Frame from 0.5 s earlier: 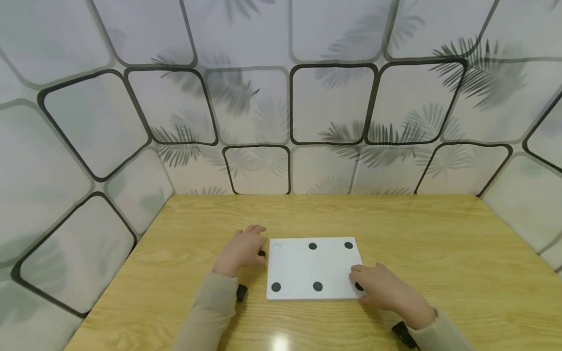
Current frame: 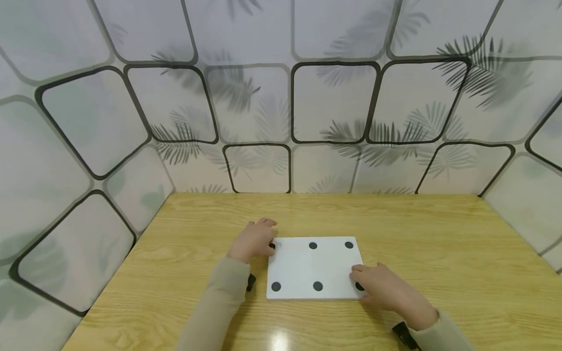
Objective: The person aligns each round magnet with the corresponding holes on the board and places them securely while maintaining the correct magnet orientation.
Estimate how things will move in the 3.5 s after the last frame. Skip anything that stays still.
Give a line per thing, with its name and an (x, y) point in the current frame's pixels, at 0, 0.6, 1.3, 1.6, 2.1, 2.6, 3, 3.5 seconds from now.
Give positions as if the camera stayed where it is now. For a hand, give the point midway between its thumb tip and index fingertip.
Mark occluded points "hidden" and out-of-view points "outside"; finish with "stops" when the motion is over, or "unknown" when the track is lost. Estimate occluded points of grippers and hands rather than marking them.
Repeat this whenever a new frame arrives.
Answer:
left hand: (267, 248) (275, 245) (275, 247) (277, 251) (283, 267) (285, 291) (281, 292) unknown

